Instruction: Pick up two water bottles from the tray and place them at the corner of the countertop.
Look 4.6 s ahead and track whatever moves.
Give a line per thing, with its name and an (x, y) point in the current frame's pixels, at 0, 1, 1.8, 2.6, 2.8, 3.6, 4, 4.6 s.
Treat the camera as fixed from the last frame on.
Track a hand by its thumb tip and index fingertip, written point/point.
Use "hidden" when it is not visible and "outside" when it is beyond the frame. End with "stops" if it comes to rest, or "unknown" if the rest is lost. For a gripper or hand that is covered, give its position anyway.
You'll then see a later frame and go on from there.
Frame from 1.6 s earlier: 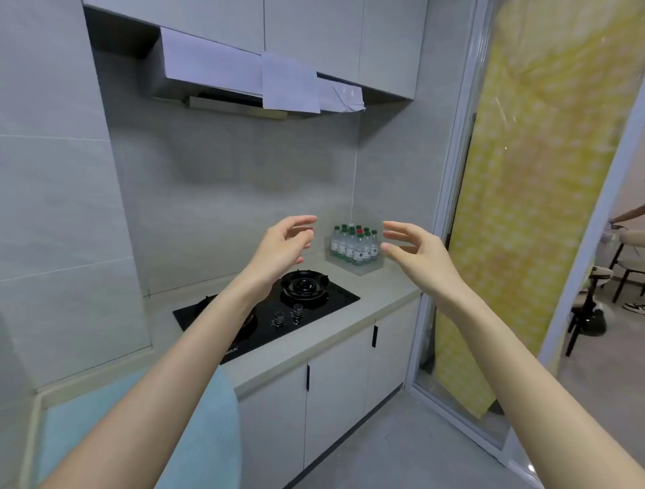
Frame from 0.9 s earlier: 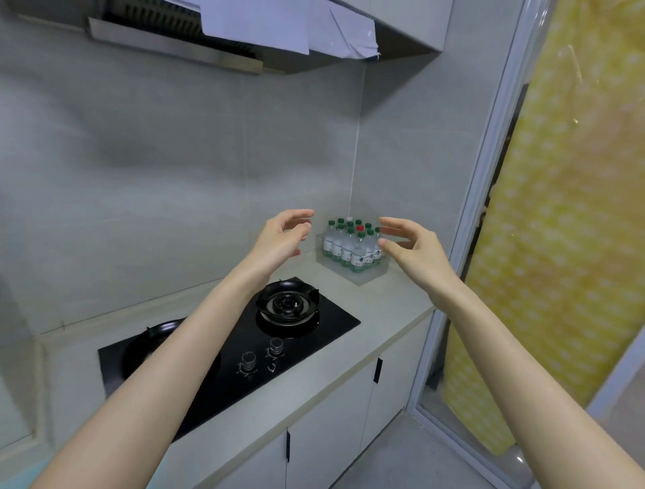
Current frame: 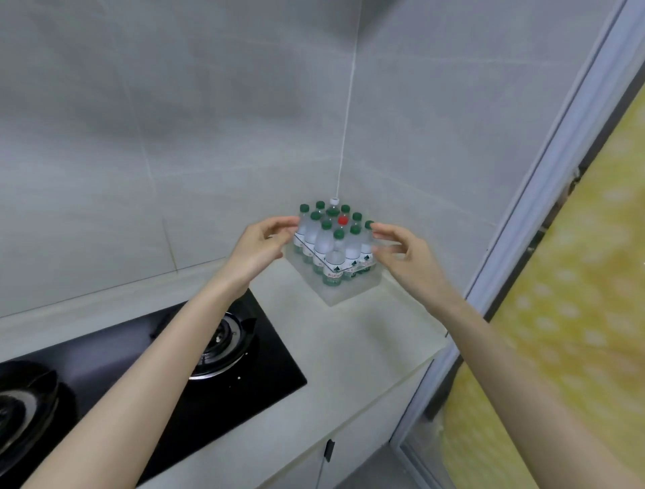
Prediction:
green-capped water bottle: (335, 261) (335, 261) (340, 232) (322, 232) (319, 230) (302, 229) (262, 315) hidden
green-capped water bottle: (352, 254) (352, 254) (352, 254) (350, 253) (348, 255) (339, 218) (313, 288) outside
left hand: (292, 226)/(303, 216) (336, 264)/(315, 249) (353, 251)/(322, 232) (347, 243)/(329, 228) (345, 244)/(323, 230) (339, 238)/(309, 235) (314, 309)/(268, 312) unknown
right hand: (372, 246)/(367, 226) (343, 237)/(339, 225) (345, 202)/(344, 188) (349, 237)/(352, 220) (348, 237)/(353, 232) (342, 186)/(340, 185) (310, 260)/(304, 254) unknown

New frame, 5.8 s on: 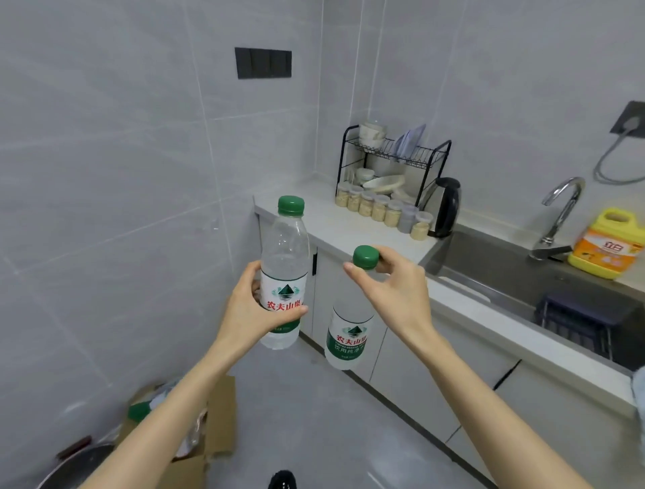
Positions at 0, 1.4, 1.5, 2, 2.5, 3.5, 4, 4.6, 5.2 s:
green-capped water bottle: (284, 276) (299, 186) (300, 187) (302, 187) (301, 176) (312, 156) stops
green-capped water bottle: (353, 312) (318, 178) (317, 178) (318, 181) (318, 180) (321, 160) stops
left hand: (308, 312)/(279, 268) (307, 192)/(298, 177) (307, 192)/(298, 178) (309, 193)/(300, 177) (303, 165)/(307, 159) (312, 147)/(316, 145) (314, 148)/(322, 145) (313, 139)/(316, 133) (305, 129)/(308, 124)
right hand: (346, 263)/(354, 254) (314, 167)/(318, 164) (313, 167)/(317, 165) (316, 171)/(320, 166) (317, 168)/(319, 164) (320, 148)/(325, 148) (324, 149)/(328, 149) (324, 140)/(330, 137) (328, 128)/(327, 123)

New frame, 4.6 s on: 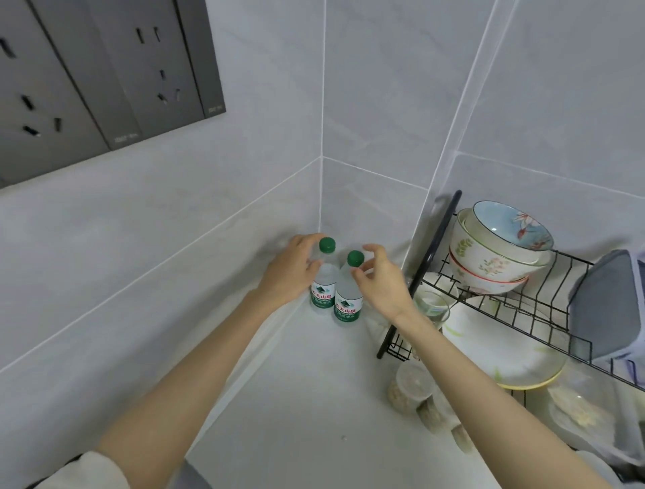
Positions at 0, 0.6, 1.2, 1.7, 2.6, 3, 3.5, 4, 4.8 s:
left hand: (318, 260)/(323, 235) (318, 381)/(325, 341) outside unknown
right hand: (353, 267)/(363, 247) (428, 380)/(419, 352) outside unknown

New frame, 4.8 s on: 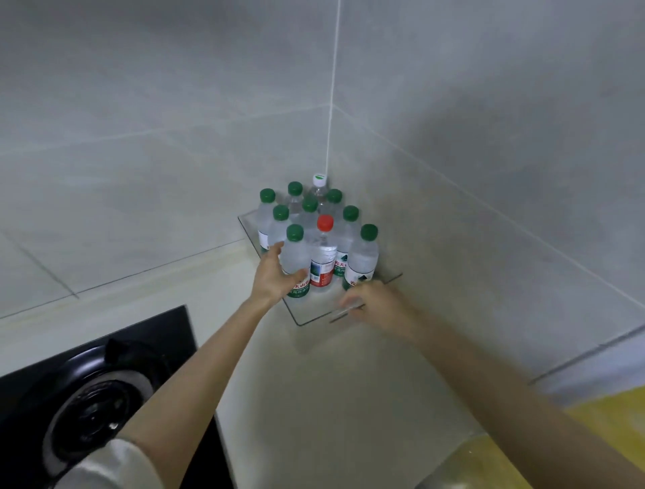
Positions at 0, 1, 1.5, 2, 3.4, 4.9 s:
green-capped water bottle: (295, 262) (297, 269) (252, 260) (221, 339) (237, 340) (229, 351)
green-capped water bottle: (361, 259) (361, 259) (361, 259) (361, 259) (360, 264) (277, 347)
left hand: (311, 274)/(287, 248) (319, 263)/(287, 242) (259, 241)/(224, 233) (244, 328)/(215, 310) (303, 271)/(304, 253) (244, 345)/(225, 318)
right hand: (353, 310)/(340, 306) (345, 307)/(339, 303) (324, 294)/(314, 288) (298, 302)/(285, 295) (370, 244)/(367, 227) (272, 331)/(264, 309)

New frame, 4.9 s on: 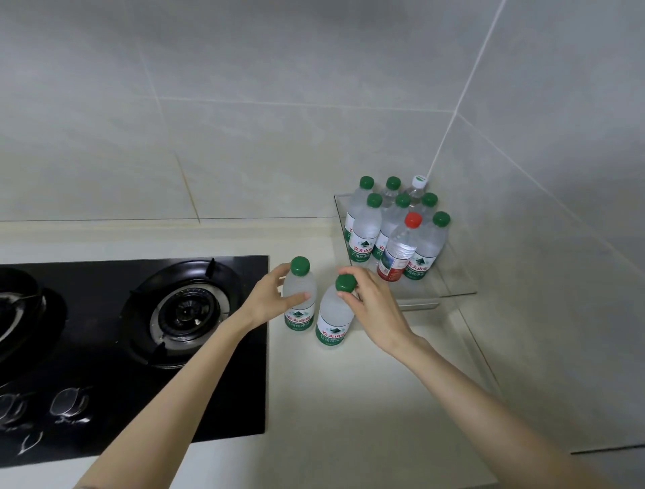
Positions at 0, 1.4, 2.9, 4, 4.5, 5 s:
green-capped water bottle: (299, 295) (278, 305) hidden hidden hidden hidden
left hand: (312, 295)/(303, 270) (295, 309)/(288, 280) unknown
right hand: (340, 290)/(339, 271) (320, 326)/(338, 296) unknown

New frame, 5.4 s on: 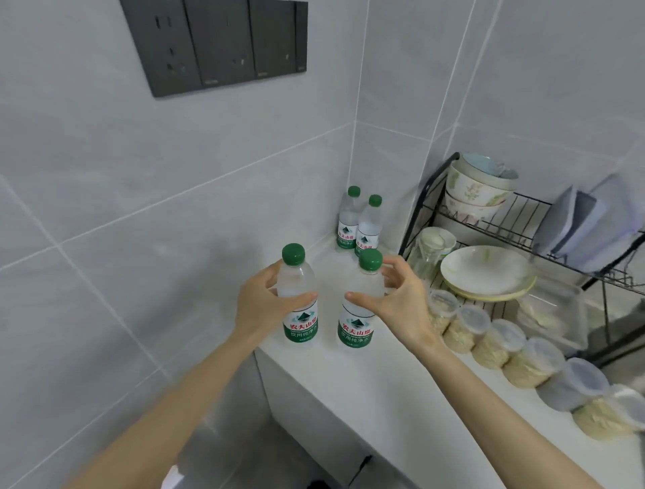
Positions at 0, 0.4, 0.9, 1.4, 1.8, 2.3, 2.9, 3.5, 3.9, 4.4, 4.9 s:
green-capped water bottle: (297, 296) (318, 248) (336, 231) (338, 225) (339, 228) (336, 226) (335, 224) (335, 224) (335, 224) hidden hidden
green-capped water bottle: (361, 300) (358, 248) (359, 232) (358, 232) (358, 234) (355, 232) (357, 235) (357, 235) (357, 235) hidden hidden
left hand: (316, 297)/(300, 264) (332, 252)/(320, 231) (349, 232)/(339, 222) (351, 229)/(343, 214) (342, 238)/(338, 221) (339, 233)/(335, 216) (334, 222)/(326, 208) (368, 234)/(376, 216) (486, 325)/(506, 306) unknown
right hand: (345, 296)/(368, 261) (346, 246)/(367, 225) (347, 230)/(367, 216) (348, 232)/(367, 215) (351, 239)/(366, 216) (347, 235)/(364, 211) (371, 223)/(373, 208) (409, 256)/(412, 231) (562, 382)/(574, 346) unknown

